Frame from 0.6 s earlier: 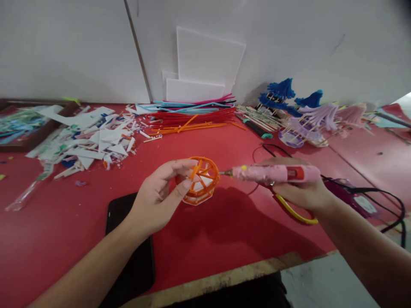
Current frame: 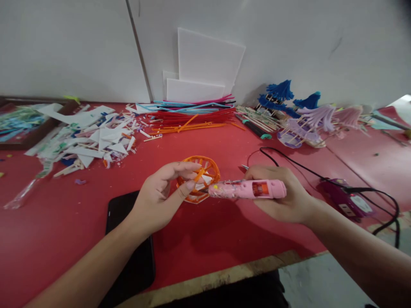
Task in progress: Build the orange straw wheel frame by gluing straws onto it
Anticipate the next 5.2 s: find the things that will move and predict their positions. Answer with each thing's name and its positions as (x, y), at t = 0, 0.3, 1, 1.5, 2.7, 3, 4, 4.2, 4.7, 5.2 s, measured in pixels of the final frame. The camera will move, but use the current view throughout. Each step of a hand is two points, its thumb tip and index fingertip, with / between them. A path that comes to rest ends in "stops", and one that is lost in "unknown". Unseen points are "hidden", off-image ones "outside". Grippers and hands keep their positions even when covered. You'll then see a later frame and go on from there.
orange wheel frame: (199, 179) (199, 179) (199, 179) (199, 179) (199, 179) (199, 179) (199, 179) (201, 170) (200, 174) (200, 175)
pink hot glue gun: (247, 189) (246, 187) (249, 185) (251, 203) (258, 209) (258, 213) (253, 157) (248, 156) stops
short orange straw piece: (200, 175) (199, 175) (200, 175) (201, 175) (201, 175) (199, 173) (212, 179) (203, 189) (208, 187) (207, 188)
left hand: (195, 182)/(199, 168) (194, 183)/(197, 168) (195, 183)/(198, 168) (196, 184)/(195, 170) (197, 186)/(194, 172) (195, 184)/(192, 173) (198, 193)/(201, 191) stops
right hand: (251, 192)/(253, 194) (251, 191)/(261, 195) (258, 190)/(269, 195) (258, 207)/(251, 200) (262, 211)/(266, 214) (264, 205)/(256, 195) (244, 156)/(234, 146) (218, 186)/(204, 189) (222, 178)/(214, 189) (225, 179)/(217, 189)

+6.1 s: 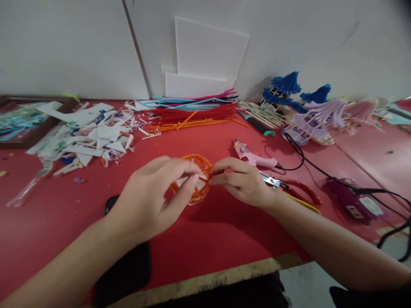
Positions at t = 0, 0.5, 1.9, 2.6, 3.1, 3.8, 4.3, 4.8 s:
orange wheel frame: (196, 179) (189, 184) (184, 198) (180, 193) stops
pink hot glue gun: (249, 157) (249, 157) (244, 159) (232, 173) (229, 175) (245, 152) (250, 147) (250, 147)
short orange straw piece: (205, 187) (206, 179) (192, 174) hidden hidden (192, 176) stops
left hand: (191, 179)/(197, 174) (204, 175)/(208, 169) (194, 181)/(190, 174) (198, 117)/(193, 132) (192, 122)/(190, 133) (123, 141)/(119, 135) (173, 158)/(175, 154) (156, 156)/(161, 154)
right hand: (220, 177)/(209, 187) (217, 177)/(209, 182) (258, 163)/(252, 158) (243, 172)/(235, 149) (254, 173)/(238, 145) (266, 155)/(255, 145) (203, 172)/(198, 180) (198, 175)/(196, 183)

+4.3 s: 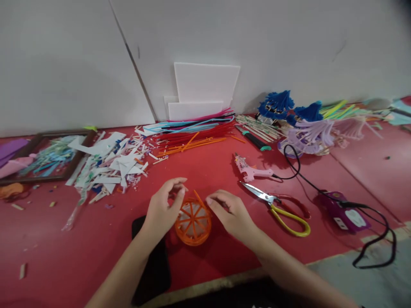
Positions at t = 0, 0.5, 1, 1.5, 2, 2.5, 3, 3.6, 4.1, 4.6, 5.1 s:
orange wheel frame: (193, 222) (192, 221) (197, 225) (196, 226) (197, 226) (199, 225) (199, 221) (205, 215) (200, 216) (205, 220) (209, 220)
short orange straw piece: (200, 199) (198, 198) (195, 198) (197, 200) (198, 199) (195, 199) (189, 196) (193, 200) (184, 201) (194, 201) (198, 201)
left hand: (183, 189)/(184, 182) (170, 188)/(172, 182) (199, 199)/(198, 205) (198, 199)/(198, 205) (198, 198)/(197, 205) (195, 198)/(196, 203) (189, 197)/(189, 199) (195, 203)/(194, 202) (189, 199)/(188, 201) (188, 202)/(191, 203) (195, 204)/(196, 204)
right hand: (208, 200)/(204, 205) (204, 201)/(202, 208) (204, 198)/(204, 210) (205, 206)/(205, 212) (216, 191)/(220, 207) (208, 208)/(205, 205) (224, 189)/(222, 203) (216, 206)/(211, 210) (217, 176)/(229, 194) (239, 180)/(230, 171) (286, 217)/(279, 206)

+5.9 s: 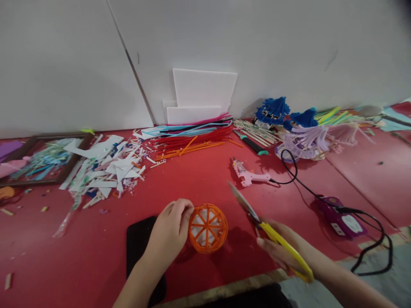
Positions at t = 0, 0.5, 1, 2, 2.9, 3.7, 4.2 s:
scissors with yellow and red handles: (260, 224) (243, 246) (241, 247) (238, 243) (269, 210) stops
left hand: (190, 209)/(191, 213) (192, 215)/(192, 217) (193, 216)/(194, 216) (193, 216)/(194, 215) (141, 173)/(145, 167) (203, 207)/(203, 215) (199, 213)/(198, 219)
right hand: (255, 237)/(262, 245) (248, 246)/(266, 285) (244, 246)/(261, 286) (235, 253)/(263, 278) (278, 210)/(274, 206) (205, 205)/(205, 206) (207, 209)/(212, 214)

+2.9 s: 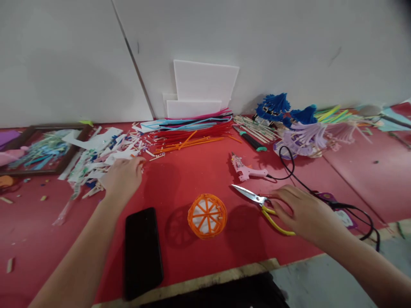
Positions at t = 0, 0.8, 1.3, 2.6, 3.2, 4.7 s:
orange wheel frame: (207, 216) (207, 219) (206, 221) (200, 221) (203, 221) (201, 228)
left hand: (139, 165)/(143, 160) (199, 199)/(200, 207) (195, 204)/(194, 210) (189, 201)/(190, 212) (191, 205)/(186, 220) (179, 212)/(178, 220)
right hand: (273, 203)/(269, 200) (202, 197)/(201, 198) (204, 201)/(208, 206) (206, 202)/(210, 205) (207, 200)/(213, 209) (216, 208)/(214, 211)

